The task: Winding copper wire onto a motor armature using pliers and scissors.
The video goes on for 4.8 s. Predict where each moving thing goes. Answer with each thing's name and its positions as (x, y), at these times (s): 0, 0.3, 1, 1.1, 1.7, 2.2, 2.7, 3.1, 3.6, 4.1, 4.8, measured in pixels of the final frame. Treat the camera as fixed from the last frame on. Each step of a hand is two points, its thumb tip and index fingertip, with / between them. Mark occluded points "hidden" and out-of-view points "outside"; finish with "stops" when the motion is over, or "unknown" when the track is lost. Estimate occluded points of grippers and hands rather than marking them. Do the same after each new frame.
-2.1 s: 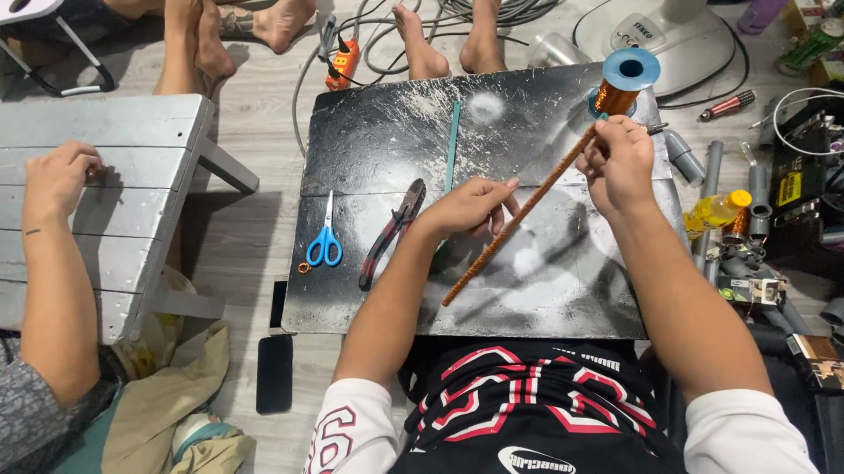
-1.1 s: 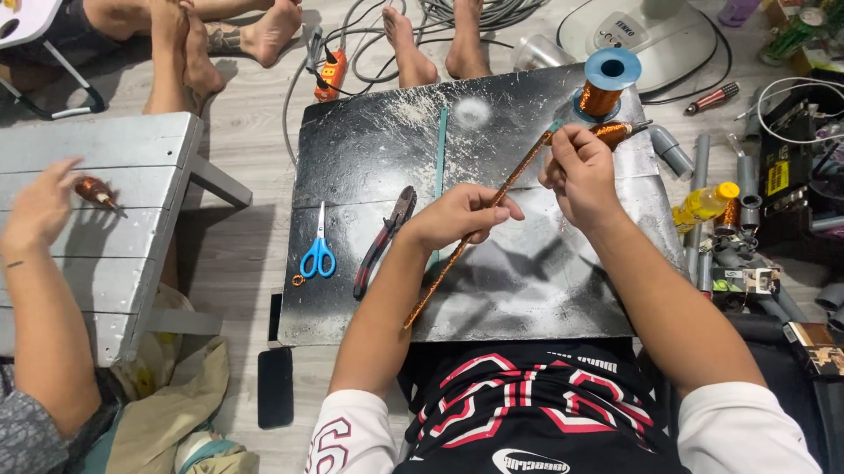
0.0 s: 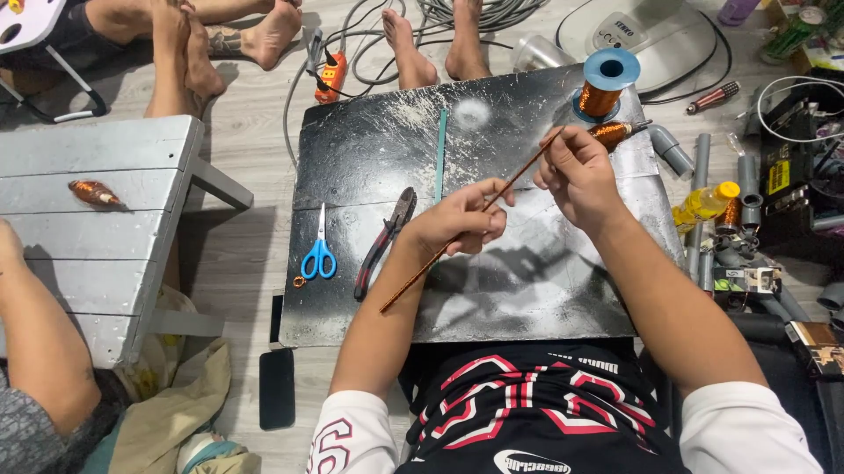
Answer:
left hand: (500, 218)/(519, 199) (497, 197)/(513, 207) (501, 193)/(507, 195) (500, 189)/(509, 197) (510, 193)/(527, 195) (507, 198)/(530, 179) (512, 177)/(531, 174) (507, 169)/(511, 214) (512, 179)/(522, 194) (517, 204)/(521, 169) (503, 184)/(523, 168)
right hand: (556, 137)/(546, 140) (560, 134)/(554, 130) (550, 136)/(542, 137) (549, 135)/(540, 133) (539, 142)/(534, 146) (536, 144)/(525, 146) (544, 136)/(529, 140) (541, 143)/(524, 142) (535, 146)/(531, 154) (529, 155)/(518, 152) (536, 143)/(532, 150)

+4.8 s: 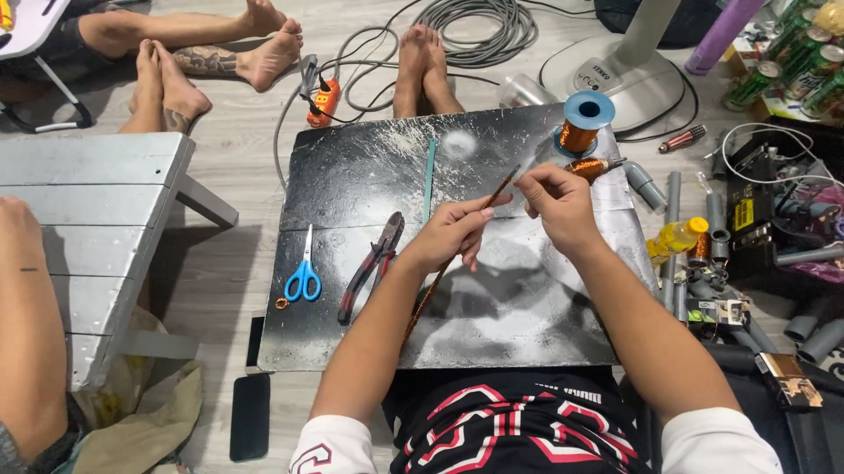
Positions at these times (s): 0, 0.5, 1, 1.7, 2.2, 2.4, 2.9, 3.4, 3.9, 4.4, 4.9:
long teal strip wrapped in copper wire: (458, 255) (453, 255) (445, 252) (449, 245) (442, 257) (444, 256) (446, 265) (445, 268) (451, 262) (456, 268) (448, 271)
left hand: (489, 215)/(509, 200) (480, 205)/(506, 199) (472, 202)/(500, 195) (475, 198)/(492, 187) (478, 202)/(485, 186) (475, 201)/(492, 197) (481, 202)/(490, 194) (483, 207)/(481, 186) (480, 198)/(476, 179) (475, 196)/(487, 188) (483, 204)/(480, 196)
right hand: (521, 177)/(517, 184) (514, 181)/(512, 178) (519, 180)/(518, 179) (527, 176)/(524, 175) (509, 191)/(508, 188) stops

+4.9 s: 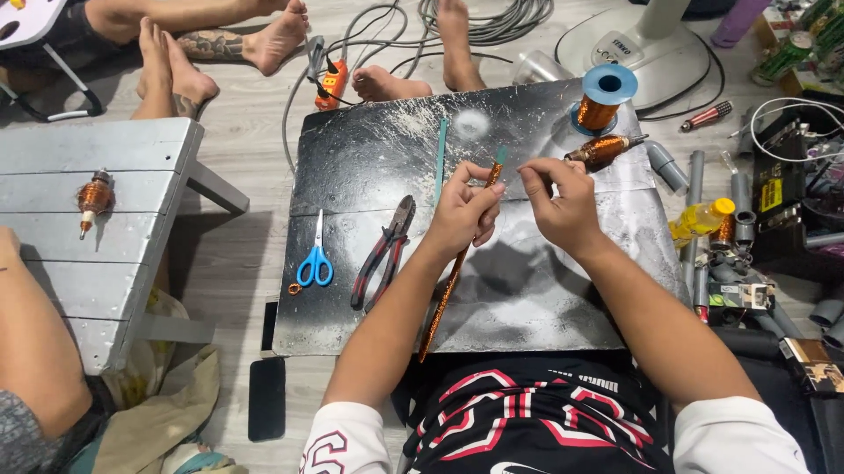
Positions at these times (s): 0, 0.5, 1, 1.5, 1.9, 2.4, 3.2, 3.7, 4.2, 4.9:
left hand: (497, 186)/(493, 177) (497, 182)/(505, 182) (490, 174)/(494, 173) (488, 182)/(481, 168) (483, 179)/(477, 173) (482, 177)/(477, 171) (488, 175)/(489, 182) (495, 181)/(486, 195) (497, 180)/(498, 201) (493, 179)/(484, 187)

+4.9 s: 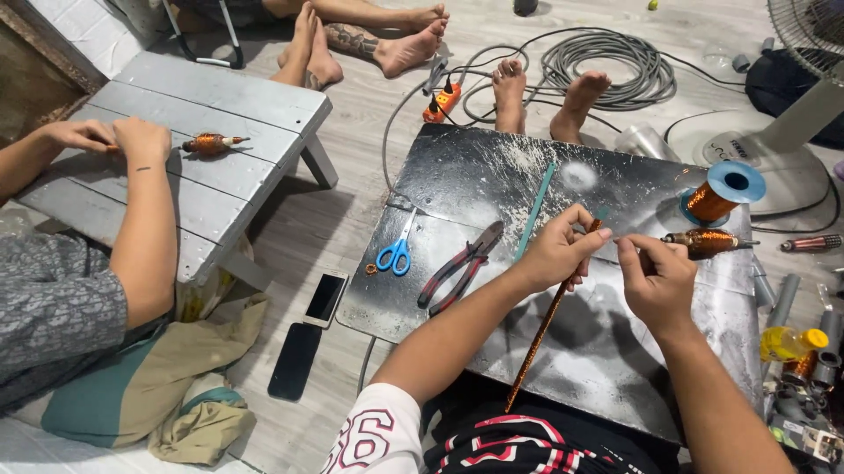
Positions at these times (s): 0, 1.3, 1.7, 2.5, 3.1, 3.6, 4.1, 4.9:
long teal strip wrapped in copper wire: (554, 305) (549, 302) (547, 299) (544, 297) (558, 303) (573, 309) (575, 320) (578, 333)
left hand: (607, 233)/(593, 238) (612, 235)/(596, 239) (611, 239)/(595, 237) (602, 233)/(600, 234) (614, 256)/(610, 260) (596, 282)/(603, 297) (621, 287)/(607, 293) (501, 368)/(522, 369)
right hand: (621, 243)/(620, 245) (629, 243)/(628, 247) (629, 243)/(628, 247) (628, 239)/(623, 244) (624, 244)/(617, 245) (632, 279)/(618, 276) (625, 284)/(615, 281) (630, 264)/(620, 267)

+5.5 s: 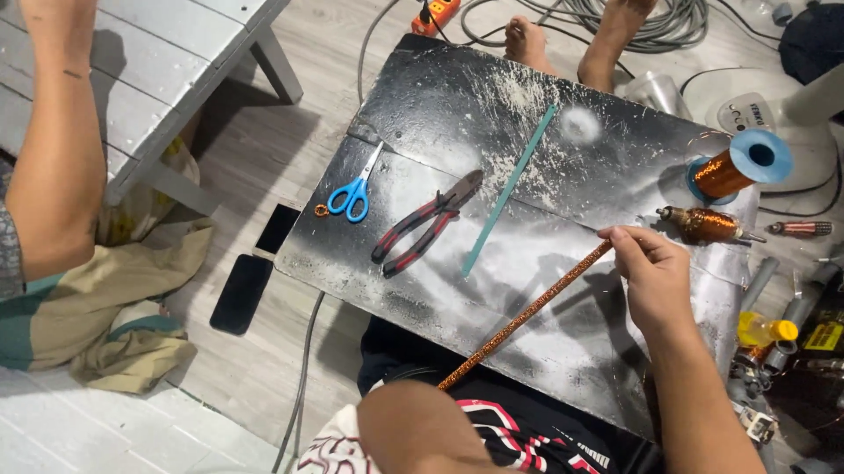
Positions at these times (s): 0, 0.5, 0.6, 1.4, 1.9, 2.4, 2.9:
long teal strip wrapped in copper wire: (530, 311) (534, 311) (535, 315) (543, 302) (548, 284) (538, 275) (527, 267)
right hand: (615, 230)/(601, 233) (622, 233)/(609, 236) (620, 233)/(608, 235) (625, 224)/(613, 225) (631, 228)/(623, 219) (638, 224)/(623, 219) (634, 211)/(623, 207)

